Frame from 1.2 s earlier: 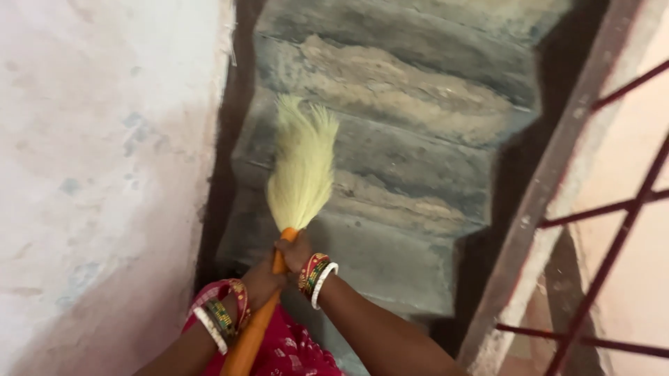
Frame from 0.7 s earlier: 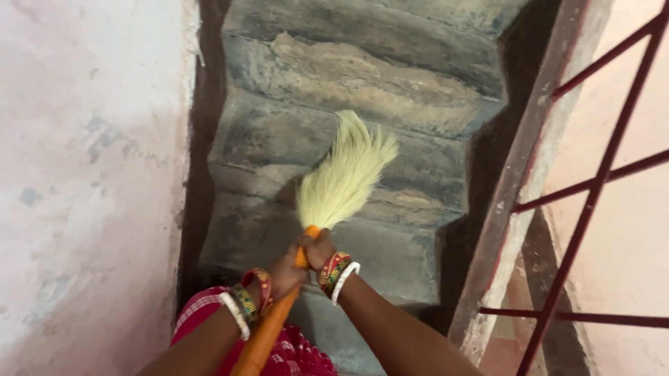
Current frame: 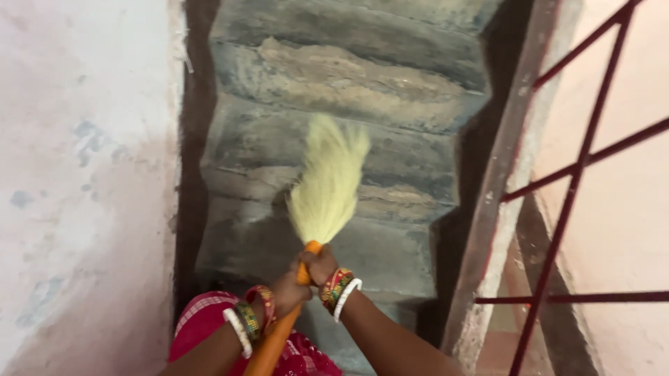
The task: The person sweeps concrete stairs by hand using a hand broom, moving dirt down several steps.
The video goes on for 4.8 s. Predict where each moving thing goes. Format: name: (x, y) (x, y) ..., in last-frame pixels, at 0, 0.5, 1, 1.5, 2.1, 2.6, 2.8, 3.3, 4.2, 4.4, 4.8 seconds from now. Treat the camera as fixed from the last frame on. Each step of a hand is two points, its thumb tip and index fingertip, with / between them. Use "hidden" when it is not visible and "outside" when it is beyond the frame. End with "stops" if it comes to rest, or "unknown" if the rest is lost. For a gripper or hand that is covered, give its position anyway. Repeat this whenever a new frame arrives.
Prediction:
hand broom with orange handle and pale yellow bristles: (317, 231) (321, 228) (342, 229) (386, 226) (409, 245) (348, 237) (316, 238) (392, 248) (225, 223) (274, 228) (275, 225)
left hand: (308, 295)/(303, 256) (311, 291)/(308, 255) (338, 285)/(334, 247) (375, 280)/(373, 246) (392, 301)/(393, 269) (333, 298)/(329, 260) (313, 301)/(302, 267) (373, 305)/(375, 265) (215, 286)/(219, 247) (261, 287)/(266, 252) (258, 284)/(266, 249)
right hand: (304, 252)/(308, 252) (305, 251)/(311, 251) (329, 249)/(332, 247) (369, 243)/(370, 242) (395, 260)/(395, 260) (329, 256)/(333, 253) (299, 259)/(306, 255) (374, 260)/(378, 258) (210, 244)/(223, 242) (259, 246)/(268, 243) (258, 243)/(270, 240)

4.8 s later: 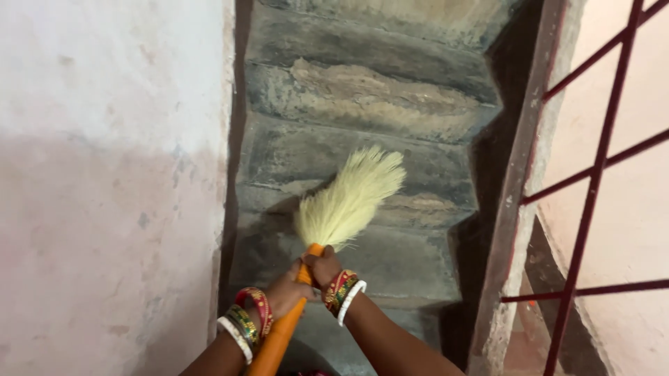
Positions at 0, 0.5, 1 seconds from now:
hand broom with orange handle and pale yellow bristles: (320, 235) (246, 244) (384, 250)
left hand: (313, 292)/(313, 259) (251, 307)/(234, 273) (383, 309)/(375, 275)
right hand: (304, 254)/(312, 251) (233, 269)/(244, 262) (370, 269)/(374, 266)

